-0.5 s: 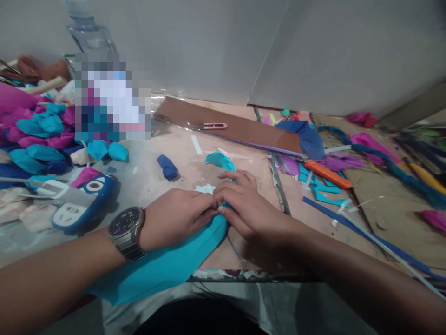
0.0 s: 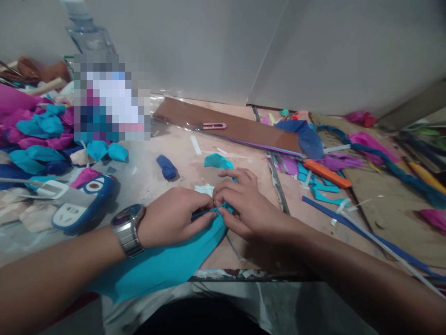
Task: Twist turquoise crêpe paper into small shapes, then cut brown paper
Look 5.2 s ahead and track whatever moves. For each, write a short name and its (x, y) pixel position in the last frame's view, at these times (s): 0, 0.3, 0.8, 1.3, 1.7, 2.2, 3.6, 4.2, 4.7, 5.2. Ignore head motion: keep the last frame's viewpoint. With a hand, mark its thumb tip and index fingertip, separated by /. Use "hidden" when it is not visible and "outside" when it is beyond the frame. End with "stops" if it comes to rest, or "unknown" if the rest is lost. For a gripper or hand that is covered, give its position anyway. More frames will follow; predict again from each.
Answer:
turquoise crêpe paper strip: (185, 252) (184, 252) (184, 249) (184, 251) (183, 253) (181, 256) (177, 253) (181, 255) (196, 246) (197, 250)
left hand: (217, 214)/(210, 217) (213, 214)/(209, 218) (211, 214)/(204, 221) (211, 222)/(195, 227) (212, 223)/(206, 228) (203, 220)/(212, 226) (218, 210)/(216, 223) (214, 217)/(202, 228) (201, 228)/(195, 240) (216, 226)/(201, 231)
right hand: (221, 208)/(217, 210) (222, 211)/(219, 211) (224, 209)/(223, 209) (224, 218)/(223, 217) (220, 216)/(219, 216) (219, 215)/(218, 214) (219, 211)/(216, 213) (219, 213)/(217, 211) (229, 205)/(229, 209) (219, 216)/(220, 218)

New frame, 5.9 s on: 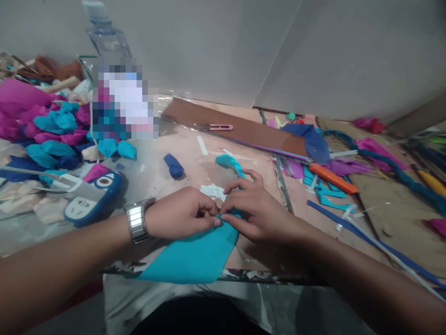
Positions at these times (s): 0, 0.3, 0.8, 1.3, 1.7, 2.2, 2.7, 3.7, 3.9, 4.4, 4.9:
turquoise crêpe paper strip: (201, 248) (198, 248) (200, 248) (202, 247) (199, 247) (202, 245) (202, 245) (193, 255) (192, 255) (194, 251) (195, 247)
left hand: (222, 223)/(204, 227) (221, 221)/(204, 228) (224, 221)/(202, 226) (225, 213)/(203, 222) (223, 212)/(202, 222) (226, 219)/(207, 225) (227, 213)/(205, 221) (219, 218)/(206, 225) (218, 217)/(206, 224) (221, 216)/(210, 222) (220, 215)/(213, 222)
right hand: (224, 215)/(224, 217) (225, 214)/(223, 216) (224, 215)/(223, 217) (226, 212)/(222, 216) (226, 209)/(223, 211) (226, 205)/(225, 207) (229, 207)/(222, 210) (223, 213)/(222, 213) (224, 213)/(220, 216) (226, 212)/(222, 214) (231, 209)/(228, 211)

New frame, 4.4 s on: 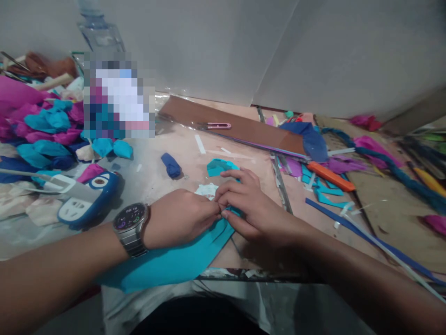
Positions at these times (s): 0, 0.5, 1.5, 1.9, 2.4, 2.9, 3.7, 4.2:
turquoise crêpe paper strip: (192, 251) (193, 248) (189, 245) (186, 244) (190, 245) (198, 241) (189, 246) (191, 246)
left hand: (219, 215)/(208, 221) (218, 214)/(211, 222) (218, 212)/(211, 221) (220, 213)/(199, 221) (220, 217)/(201, 223) (220, 214)/(200, 222) (220, 209)/(207, 221) (219, 209)/(207, 214)

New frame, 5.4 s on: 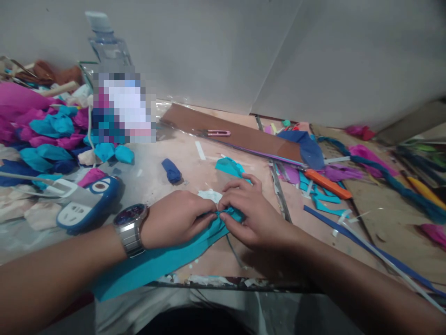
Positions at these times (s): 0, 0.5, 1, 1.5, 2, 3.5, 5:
left hand: (216, 217)/(209, 221) (214, 213)/(209, 216) (216, 216)/(216, 217) (217, 216)/(215, 225) (211, 219)/(220, 224) (214, 215)/(202, 222) (221, 222)/(211, 225)

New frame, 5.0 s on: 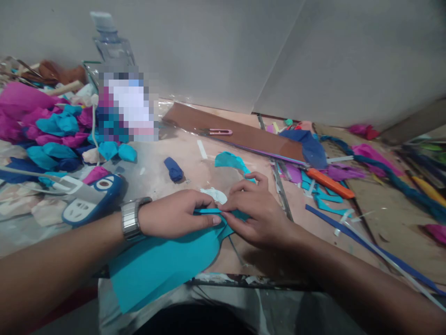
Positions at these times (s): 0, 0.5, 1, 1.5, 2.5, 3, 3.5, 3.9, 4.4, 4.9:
turquoise crêpe paper strip: (185, 249) (185, 249) (183, 248) (181, 249) (190, 246) (195, 243) (201, 238) (193, 241) (190, 239) (183, 247)
left hand: (223, 220)/(213, 223) (222, 211)/(207, 222) (221, 213)/(208, 222) (220, 213)/(212, 219) (218, 211)/(211, 214) (216, 213)/(210, 216) (216, 215)/(211, 216) (218, 213)/(213, 220) (215, 212)/(206, 222) (214, 222)/(197, 228)
right hand: (224, 210)/(223, 214) (223, 210)/(222, 214) (222, 210)/(220, 213) (222, 210)/(222, 213) (225, 210)/(222, 212) (226, 211)/(222, 214) (224, 211)/(222, 214) (227, 211)/(224, 214) (234, 213)/(233, 216) (228, 216)/(226, 219)

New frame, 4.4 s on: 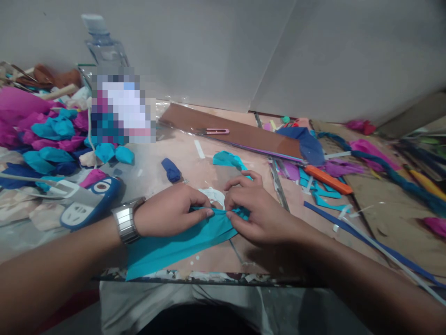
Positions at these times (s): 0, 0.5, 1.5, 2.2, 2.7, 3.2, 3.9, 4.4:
turquoise crêpe paper strip: (188, 239) (181, 247) (184, 246) (187, 240) (189, 237) (190, 243) (191, 231) (183, 251)
left hand: (213, 212)/(204, 222) (212, 222)/(196, 228) (204, 218)/(210, 227) (208, 213)/(217, 223) (213, 206)/(216, 218) (217, 217)/(210, 231) (204, 205)/(184, 215) (213, 220)/(202, 230)
right hand: (231, 212)/(231, 215) (226, 215)/(224, 218) (221, 213)/(218, 215) (224, 212)/(219, 215) (224, 211)/(219, 213) (221, 212)/(220, 215) (227, 209)/(227, 214) (217, 219)/(218, 223)

